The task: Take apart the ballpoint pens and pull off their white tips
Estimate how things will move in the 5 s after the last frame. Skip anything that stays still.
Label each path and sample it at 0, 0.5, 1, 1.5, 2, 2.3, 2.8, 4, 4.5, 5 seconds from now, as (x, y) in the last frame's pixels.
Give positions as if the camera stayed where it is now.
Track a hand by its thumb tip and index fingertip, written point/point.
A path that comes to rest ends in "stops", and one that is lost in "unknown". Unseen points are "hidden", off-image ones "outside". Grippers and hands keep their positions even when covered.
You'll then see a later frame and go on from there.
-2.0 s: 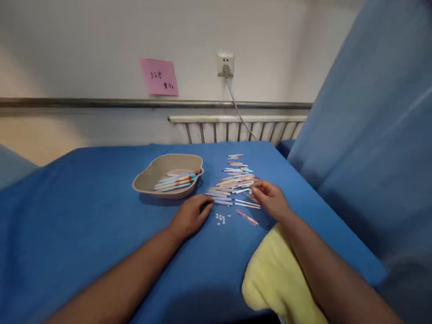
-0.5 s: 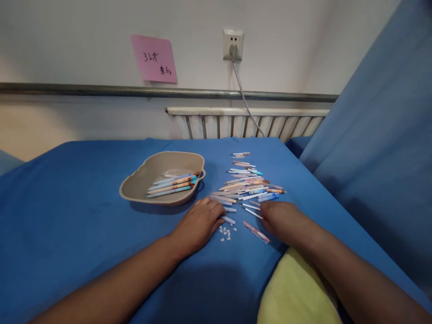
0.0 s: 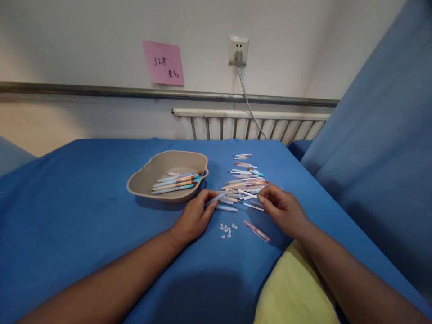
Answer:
pale blue pen grip section: (215, 199) (223, 205) (225, 207) (224, 210) (227, 215) (233, 219) (229, 207) (230, 216) (231, 215) (229, 212)
white ink refill: (250, 196) (256, 196) (256, 197) (245, 202) (240, 211) (240, 214) (237, 200) (242, 208) (242, 207) (240, 204)
pink patterned pen barrel: (257, 231) (257, 231) (257, 231) (257, 231) (257, 231) (257, 231) (250, 225) (257, 197) stops
left hand: (219, 202)/(220, 199) (224, 209)/(229, 208) (225, 211)/(230, 209) (227, 215)/(231, 211) (229, 220)/(235, 215) (234, 223)/(242, 223) (228, 214)/(232, 213) (232, 221)/(237, 217) stops
right hand: (260, 199)/(261, 204) (263, 191)/(262, 197) (265, 192)/(264, 198) (258, 197)/(254, 201) (249, 211)/(237, 209) (247, 213)/(235, 206) (254, 232)/(255, 226) (260, 191)/(259, 200) (263, 189)/(262, 197) (264, 188)/(263, 196)

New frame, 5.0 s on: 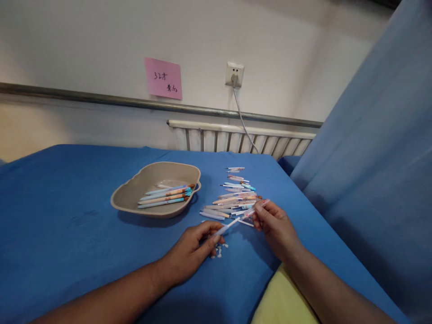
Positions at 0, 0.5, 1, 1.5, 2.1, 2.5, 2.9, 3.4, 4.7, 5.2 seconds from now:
pale blue pen grip section: (222, 230) (222, 230) (220, 229) (222, 232) (219, 238) (215, 238) (223, 232) (218, 226) (210, 211) (212, 212)
white ink refill: (234, 221) (233, 220) (232, 219) (233, 223) (234, 231) (232, 230) (235, 225) (228, 217) (217, 200) (220, 202)
pink patterned pen barrel: (252, 212) (249, 215) (253, 206) (251, 212) (251, 222) (244, 224) (249, 216) (251, 207) (236, 234) (236, 234)
left hand: (223, 238)/(228, 233) (222, 237)/(227, 231) (222, 235)/(226, 231) (223, 239)/(228, 235) (223, 242)/(231, 238) (224, 242)/(231, 238) (222, 239)/(229, 234) (219, 231)/(224, 235) (212, 216)/(215, 214) (214, 219)/(217, 216)
right hand: (257, 206)/(256, 213) (253, 209)/(250, 216) (259, 205)/(259, 210) (258, 206)/(259, 213) (255, 214)/(258, 219) (246, 224)/(248, 223) (256, 211)/(255, 215) (265, 202)/(264, 207) unknown

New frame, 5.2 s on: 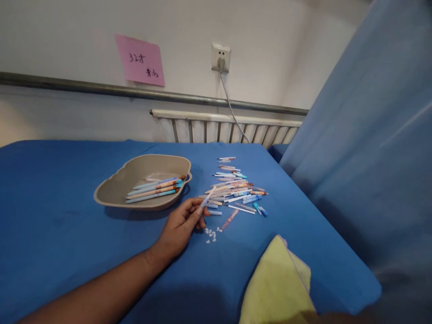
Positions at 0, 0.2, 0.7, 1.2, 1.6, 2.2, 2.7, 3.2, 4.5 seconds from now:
pale blue pen grip section: (205, 202) (206, 201) (202, 206) (202, 205) (204, 203) (211, 214) (211, 214) (211, 214) (207, 206)
white ink refill: (212, 192) (214, 191) (210, 194) (210, 194) (212, 193) (221, 205) (221, 205) (220, 206) (215, 197)
pink patterned pen barrel: (229, 220) (229, 220) (229, 220) (229, 220) (229, 220) (229, 220) (229, 220) (229, 220) (227, 207)
left hand: (206, 208)/(209, 205) (206, 208)/(209, 205) (204, 209)/(208, 205) (204, 210)/(208, 205) (205, 210)/(209, 206) (212, 218)/(215, 217) (212, 219)/(216, 217) (212, 219)/(216, 218) (208, 212)/(211, 210)

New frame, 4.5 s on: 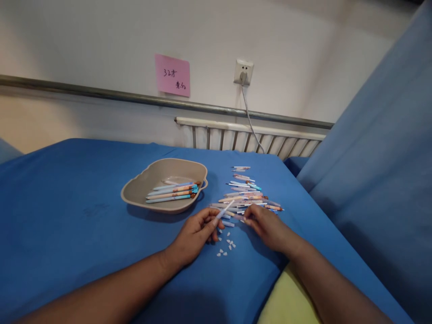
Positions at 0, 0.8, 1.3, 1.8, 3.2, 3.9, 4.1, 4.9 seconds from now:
pale blue pen grip section: (220, 214) (223, 221) (216, 229) (225, 230) (227, 228) (219, 233) (225, 230) (217, 232)
white ink refill: (229, 205) (235, 214) (233, 224) hidden hidden hidden hidden hidden
pink patterned pen barrel: (240, 218) (248, 210) (247, 219) (246, 222) stops
left hand: (221, 220)/(224, 219) (224, 226)/(228, 225) (226, 233)/(231, 228) (226, 234)/(231, 234) (226, 230)/(228, 236) (226, 221)/(226, 234) (227, 223)/(220, 236) (228, 235)/(224, 232)
right hand: (246, 221)/(246, 222) (252, 206)/(252, 211) (242, 221)/(243, 221) (243, 224)/(244, 224) (242, 224)/(244, 225) (240, 225)/(244, 228) stops

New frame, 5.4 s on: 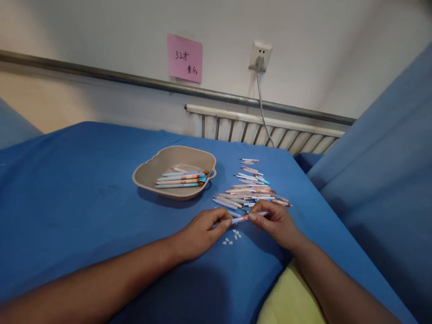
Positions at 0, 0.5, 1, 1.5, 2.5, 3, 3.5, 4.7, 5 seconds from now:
pale blue pen grip section: (235, 221) (227, 223) (235, 225) (235, 220) (225, 205) (227, 206) (228, 207) (229, 226) (232, 226)
pink patterned pen barrel: (254, 215) (253, 217) (250, 220) (257, 213) (246, 213) stops
lavender patterned pen barrel: hidden hidden hidden hidden (269, 212) (265, 209) (260, 205) (253, 221) (252, 220)
left hand: (234, 221)/(230, 232) (233, 228)/(234, 225) (238, 227)/(238, 233) (238, 224)/(236, 232) (230, 206)/(230, 212) (231, 207)/(230, 212) (233, 210)/(231, 214) (234, 229)/(241, 220) (237, 229)/(238, 220)
right hand: (248, 216)/(252, 221) (246, 220)/(249, 222) (243, 225)/(245, 226) (251, 217)/(255, 219) (263, 199)/(263, 202) (268, 215)/(264, 212) (259, 203)/(255, 200) (250, 225)/(246, 226) (250, 223)/(246, 224)

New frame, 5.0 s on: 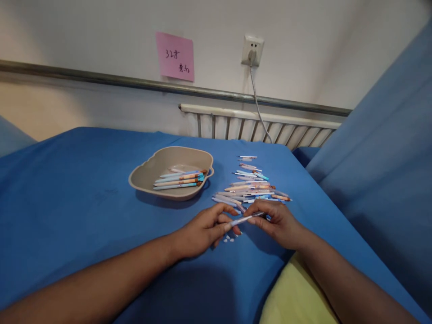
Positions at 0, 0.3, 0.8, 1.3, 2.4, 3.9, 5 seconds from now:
pale blue pen grip section: (232, 224) (225, 225) (233, 217) (229, 220) (229, 215) (225, 204) (238, 239)
white ink refill: hidden hidden hidden hidden (237, 211) (231, 198) (249, 232)
lavender patterned pen barrel: (251, 217) (251, 219) (252, 213) (252, 215) (273, 201) hidden hidden
left hand: (236, 226)/(237, 218) (235, 228)/(236, 222) (231, 216)/(229, 228) (232, 213)/(230, 226) (234, 220)/(238, 216) (230, 207)/(231, 202) (245, 240)/(246, 233)
right hand: (249, 220)/(245, 220) (248, 221)/(245, 223) (249, 217)/(245, 217) (248, 218)/(245, 218) (276, 194)/(277, 194) (253, 218)/(251, 214) (239, 241)/(243, 243)

